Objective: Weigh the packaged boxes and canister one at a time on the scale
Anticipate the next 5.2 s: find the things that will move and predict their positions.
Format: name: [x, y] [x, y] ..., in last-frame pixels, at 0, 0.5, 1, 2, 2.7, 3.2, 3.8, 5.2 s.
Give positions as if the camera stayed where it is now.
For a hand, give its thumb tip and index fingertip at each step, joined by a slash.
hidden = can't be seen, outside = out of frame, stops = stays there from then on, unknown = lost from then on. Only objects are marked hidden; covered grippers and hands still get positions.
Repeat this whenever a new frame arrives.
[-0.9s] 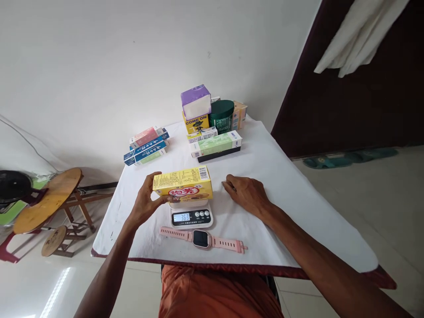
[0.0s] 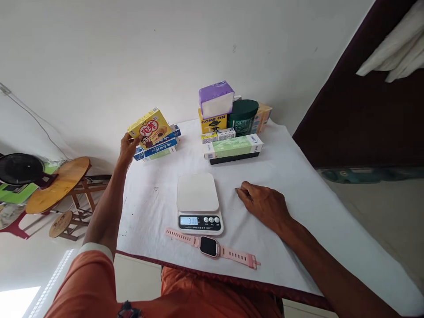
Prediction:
yellow puff snack box: [148, 129] [149, 155] stops
long light green box: [233, 146] [233, 146] [233, 146] [234, 154] [203, 190] [156, 167] stops
flat black and white box: [234, 158] [234, 158] [234, 158] [234, 158] [234, 158] [234, 158] [234, 158] [202, 190]
left hand: [145, 135]/[140, 134] [144, 159]/[138, 158] [154, 148]/[139, 134] [216, 170]/[209, 153] [191, 200]/[189, 182] [149, 174]/[148, 163] [183, 156]/[181, 145] [183, 198]/[186, 188]

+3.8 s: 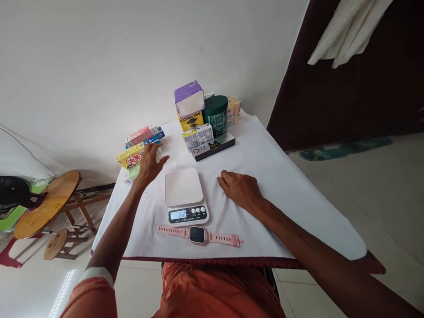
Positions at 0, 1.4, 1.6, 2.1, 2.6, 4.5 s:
flat black and white box: [214, 148] [186, 186] [183, 187] [162, 157] [141, 137] [140, 138]
small yellow and white box: [191, 140] [191, 140] [191, 140] [191, 140] [191, 140] [176, 151]
left hand: [166, 157]/[163, 147] [170, 196]/[172, 186] [173, 200]/[173, 183] [155, 167]/[154, 157] [135, 143]/[135, 137] [174, 155]/[171, 151]

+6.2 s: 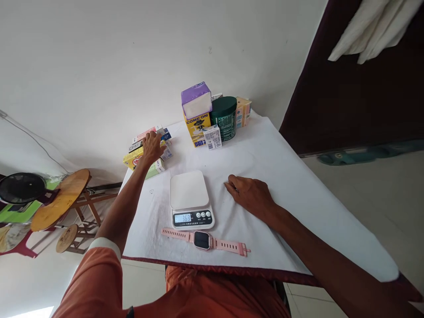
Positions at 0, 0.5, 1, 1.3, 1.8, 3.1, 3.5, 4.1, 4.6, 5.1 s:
small white and blue box: [213, 138] [213, 138] [211, 139] [191, 169] [185, 183] [166, 156] stops
purple tissue pack: [196, 100] [196, 100] [196, 100] [196, 100] [196, 100] [196, 100] [197, 91] [200, 91] [195, 86] [187, 182]
left hand: [165, 146]/[165, 137] [208, 141]/[209, 130] [210, 140]/[207, 133] [191, 168]/[186, 162] [189, 187]/[187, 171] [181, 137]/[181, 124] [203, 96]/[187, 87] [205, 94]/[188, 90] [193, 95]/[177, 91] [182, 198]/[169, 184]
right hand: [228, 183]/[232, 188] [229, 182]/[231, 186] [229, 182]/[231, 187] [229, 182]/[231, 187] [229, 183]/[232, 188] [226, 191]/[234, 195] [226, 207]/[235, 210] [225, 172]/[229, 178] [224, 173]/[227, 178] [223, 175]/[226, 180]

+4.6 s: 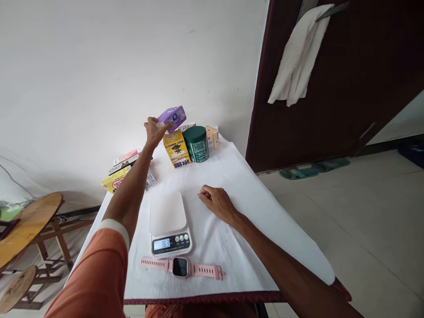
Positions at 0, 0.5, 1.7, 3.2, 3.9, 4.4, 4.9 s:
purple tissue pack: [172, 118] [163, 206] [118, 153] [119, 157] stops
yellow COME ON carton: [176, 148] [176, 148] [176, 148] [173, 151] [154, 195] [148, 198] [118, 202]
left hand: [170, 125]/[157, 121] [160, 222]/[147, 208] [124, 158]/[111, 149] [174, 154]/[166, 138] [153, 210]/[152, 173] [143, 213]/[137, 161] [117, 215]/[106, 186]

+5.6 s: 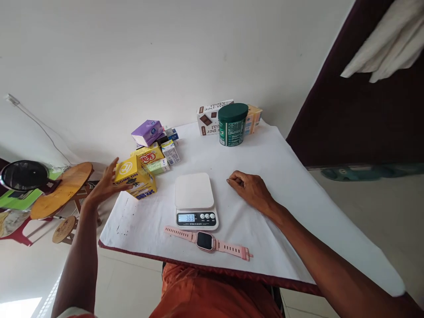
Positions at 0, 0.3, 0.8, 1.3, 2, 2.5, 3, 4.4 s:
dark green canister: [233, 125] [233, 125] [235, 122] [216, 128] [184, 172] [182, 172] [178, 173] [156, 172]
left hand: [133, 184]/[120, 158] [186, 151]/[168, 116] [250, 119]/[226, 102] [223, 128]/[203, 102] [193, 182]/[172, 144] [184, 177]/[167, 132] [185, 179]/[177, 143] [160, 173]/[156, 151]
right hand: [229, 180]/[231, 184] [230, 179]/[232, 185] [231, 180]/[231, 185] [230, 179]/[229, 184] [229, 181]/[231, 185] [229, 180]/[231, 184] [214, 196]/[216, 195] [220, 183]/[226, 188]

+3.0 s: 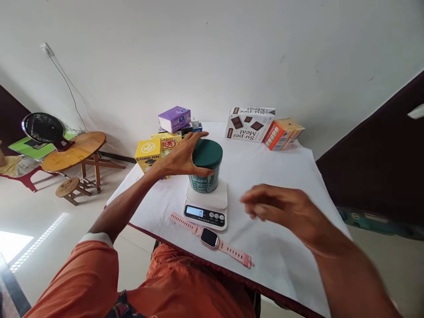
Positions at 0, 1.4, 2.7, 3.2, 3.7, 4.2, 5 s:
dark green canister: [206, 165] [176, 158] stops
orange and tan box: [283, 134] [283, 134] [276, 157] [219, 178] [214, 181] [211, 182] [203, 151]
left hand: [211, 173]/[211, 135] [180, 161]/[182, 138] [189, 204]/[186, 177] [191, 205]/[191, 180] [191, 212]/[190, 184] [175, 209]/[172, 187] [166, 211]/[160, 190]
right hand: [241, 198]/[240, 198] [241, 187]/[244, 194] [270, 162]/[292, 160] [217, 189]/[231, 175] [211, 193]/[224, 177] [208, 189]/[220, 166] [201, 159]/[208, 143]

